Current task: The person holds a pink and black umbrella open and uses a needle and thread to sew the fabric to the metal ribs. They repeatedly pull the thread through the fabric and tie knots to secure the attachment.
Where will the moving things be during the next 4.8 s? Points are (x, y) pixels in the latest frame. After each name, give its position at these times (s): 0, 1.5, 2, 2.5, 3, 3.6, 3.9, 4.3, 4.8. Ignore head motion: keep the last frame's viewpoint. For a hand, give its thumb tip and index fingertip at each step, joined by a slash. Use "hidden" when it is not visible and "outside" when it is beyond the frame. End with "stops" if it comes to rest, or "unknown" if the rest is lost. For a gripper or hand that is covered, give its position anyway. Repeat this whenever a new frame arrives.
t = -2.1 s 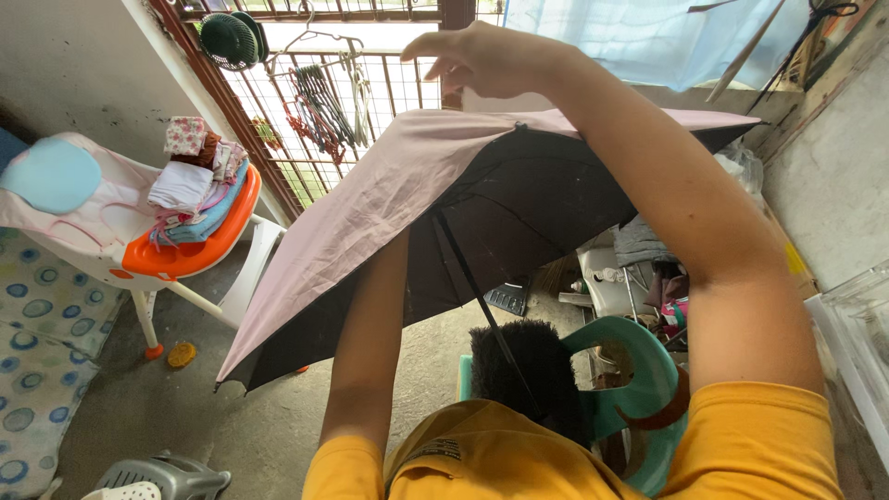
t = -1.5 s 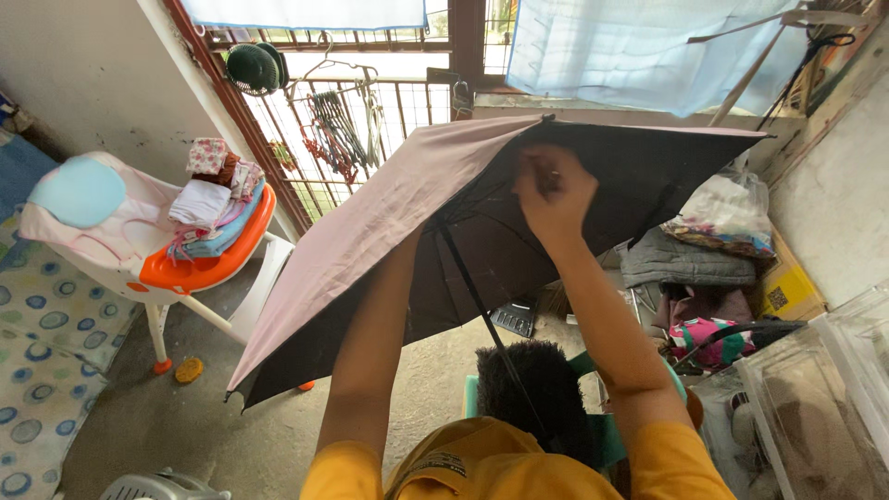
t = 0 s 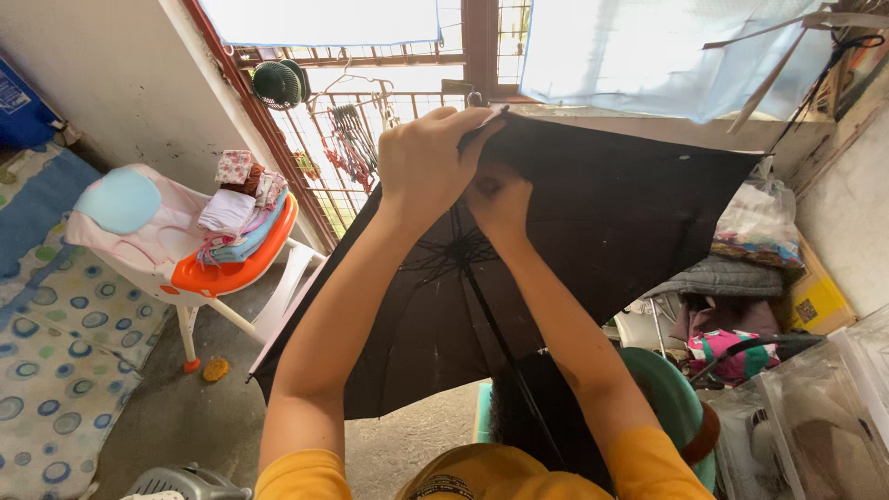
pink and black umbrella: (479, 253) (472, 248) (471, 251) (460, 254) (466, 250) (473, 257) (469, 242) stops
left hand: (499, 124)/(489, 114) (473, 131)/(483, 108) (479, 130)/(487, 109) (458, 123)/(469, 100) (423, 135)/(432, 122) (385, 134)/(387, 121) (356, 117)/(357, 104) (388, 123)/(394, 111) (404, 127)/(411, 111)
right hand: (463, 177)/(472, 171) (451, 167)/(456, 158) (452, 168)/(453, 161) (430, 190)/(428, 170) (423, 174)/(428, 149) (596, 152)/(613, 146) (582, 145)/(609, 129) (438, 172)/(453, 152) (424, 142)/(428, 133)

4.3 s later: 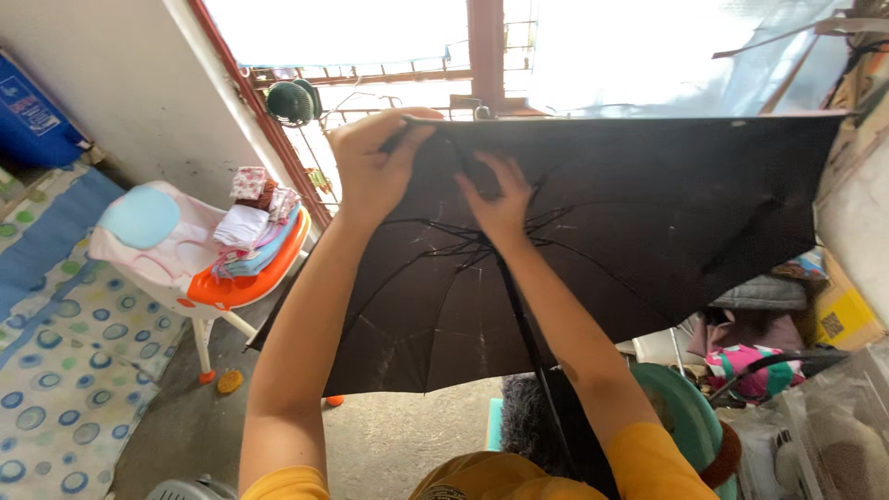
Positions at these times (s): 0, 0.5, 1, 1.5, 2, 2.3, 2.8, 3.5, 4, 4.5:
pink and black umbrella: (507, 243) (510, 237) (498, 238) (480, 238) (493, 247) (488, 250) (489, 254) stops
sewing needle with thread: hidden hidden hidden hidden (455, 191) (471, 251) (499, 297) (525, 323) (517, 236) (479, 179)
left hand: (429, 122)/(437, 110) (446, 125)/(453, 109) (469, 130)/(470, 120) (455, 115)/(459, 104) (455, 122)/(452, 113) (457, 125)/(455, 114) (464, 124)/(466, 115) (474, 131)/(472, 120) (477, 142)/(482, 129) (473, 153)/(482, 131)
right hand: (467, 176)/(481, 156) (454, 146)/(459, 137) (457, 148)/(465, 137) (452, 151)/(455, 140) (458, 192)/(469, 178) (482, 248)/(490, 234) (509, 298)/(514, 288) (530, 324)/(528, 321) (530, 249)/(526, 235) (492, 181)/(489, 171)

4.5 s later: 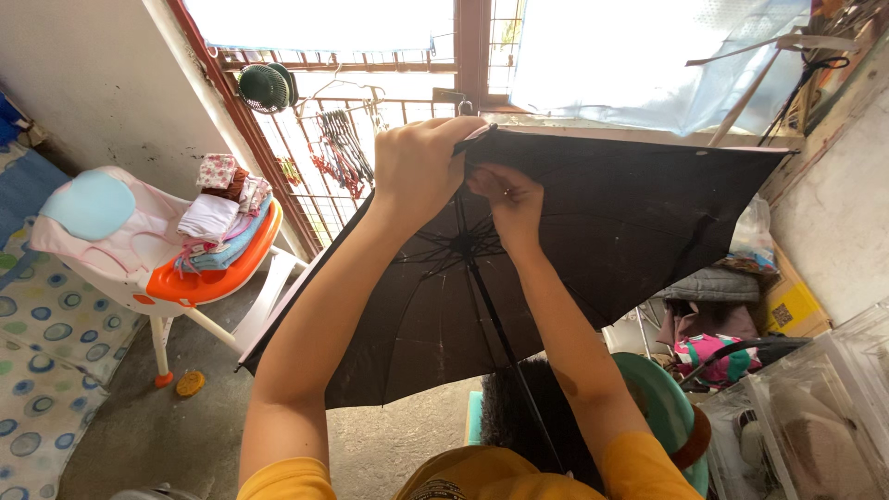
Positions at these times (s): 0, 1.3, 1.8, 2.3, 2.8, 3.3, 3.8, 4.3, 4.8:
pink and black umbrella: (483, 250) (487, 251) (490, 250) (479, 260) (477, 274) (476, 272) (477, 274) (464, 276) (462, 279)
sewing needle with thread: (468, 172) hidden hidden hidden (457, 169) (466, 99) (469, 147) (453, 197) (450, 152)
left hand: (468, 145)/(478, 124) (469, 139)/(475, 122) (471, 137)/(478, 125) (463, 161)/(474, 157) (457, 195)/(482, 179) (446, 193)/(470, 185) (454, 199)/(475, 190) (452, 267)/(455, 248) (431, 234)/(440, 217)
right hand: (481, 174)/(478, 164) (473, 166)/(475, 160) (472, 166)/(472, 160) (539, 222)/(541, 212) (455, 163)/(455, 164) (484, 51)/(477, 64) (478, 142)/(469, 144) (461, 193)/(460, 193) (447, 149)/(451, 152)

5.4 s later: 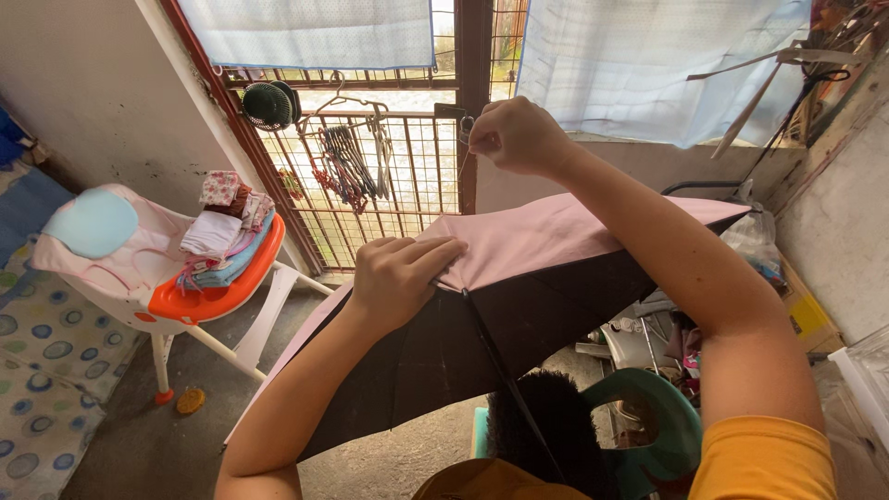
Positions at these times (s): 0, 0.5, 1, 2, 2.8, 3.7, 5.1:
sewing needle with thread: (471, 150) (439, 208) (432, 242) (451, 207) (457, 186) hidden (605, 265)
left hand: (454, 262)/(460, 246) (468, 308)/(469, 295) (462, 330)/(466, 310) (469, 237)/(479, 226) (459, 214)/(490, 205) (461, 212)/(481, 206) (458, 209)/(472, 194)
right hand: (475, 148)/(472, 147) (451, 204)/(436, 195) (441, 233)/(434, 238) (458, 203)/(456, 207) (474, 173)/(461, 186) (588, 128)/(587, 102) (698, 306)/(689, 302)

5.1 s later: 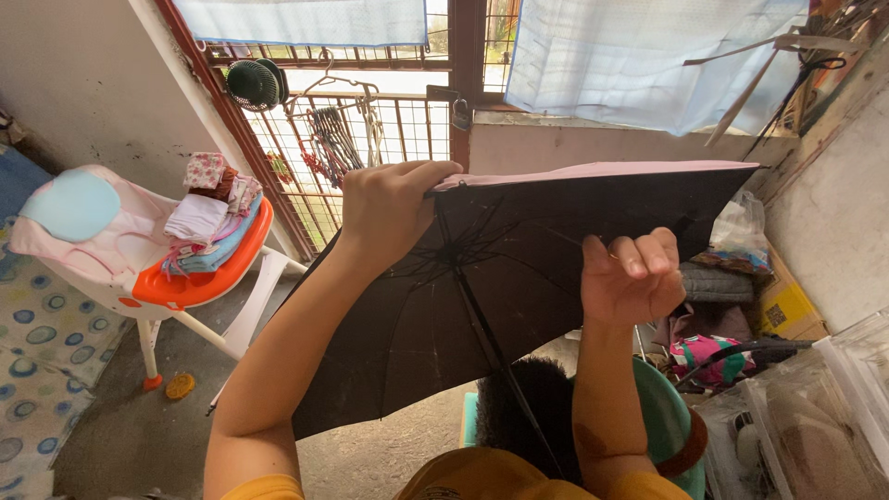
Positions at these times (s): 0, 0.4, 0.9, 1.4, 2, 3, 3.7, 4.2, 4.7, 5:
pink and black umbrella: (465, 275) (467, 275) (471, 280) (468, 278) (467, 281) (461, 302) (446, 302) (450, 293) (459, 301) (462, 299)
sewing needle with thread: (586, 242) (575, 295) hidden hidden hidden (457, 212) (472, 68) (511, 31) (440, 211) (440, 231)
left hand: (441, 185)/(454, 170) (450, 183)/(451, 171) (434, 190)/(454, 179) (432, 194)/(452, 180) (432, 195)/(456, 182) (469, 290)/(470, 271) (437, 269)/(442, 265) (427, 252)/(436, 247) (455, 326)/(464, 308) (468, 329)/(475, 307)
right hand: (676, 279)/(667, 276) (658, 309)/(652, 303) (457, 206)/(453, 196) (452, 195)/(450, 197) (449, 195)/(454, 197) (463, 214)/(456, 205) (503, 48)/(497, 55) (516, 33)/(523, 37) (443, 207)/(437, 209) (456, 220)/(442, 225)

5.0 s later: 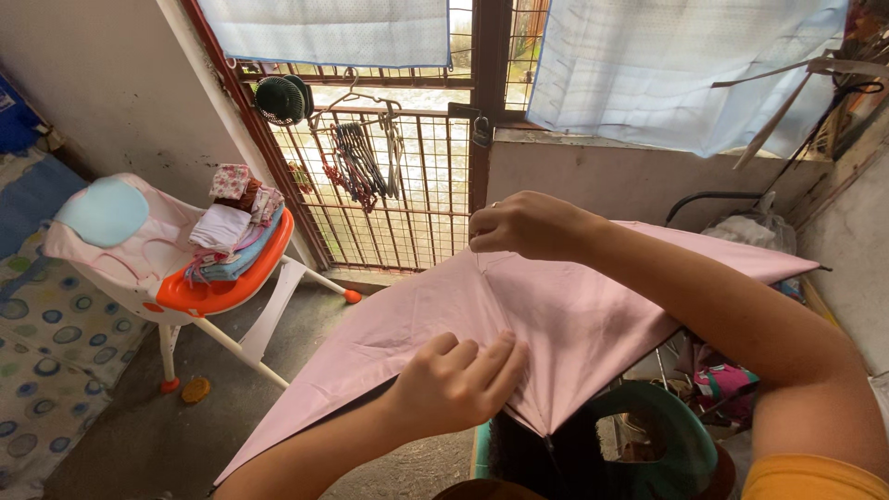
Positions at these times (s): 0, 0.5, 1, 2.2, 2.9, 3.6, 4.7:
pink and black umbrella: (500, 331) (510, 330) (507, 329) (519, 335) (493, 317) (505, 322) (501, 316)
sewing needle with thread: (475, 254) (484, 259) (486, 259) (502, 263) hidden hidden (571, 302)
left hand: (506, 363)/(514, 340) (520, 362)/(526, 342) (522, 360)/(526, 341) (536, 370)/(540, 346) (477, 228)/(483, 222) (477, 219)/(489, 209) (477, 201)/(477, 188)
right hand: (492, 244)/(478, 248) (499, 249)/(491, 251) (498, 248)/(491, 252) (512, 251)/(494, 254) (611, 279)/(623, 284) (482, 233)/(479, 226) (597, 321)/(595, 337)

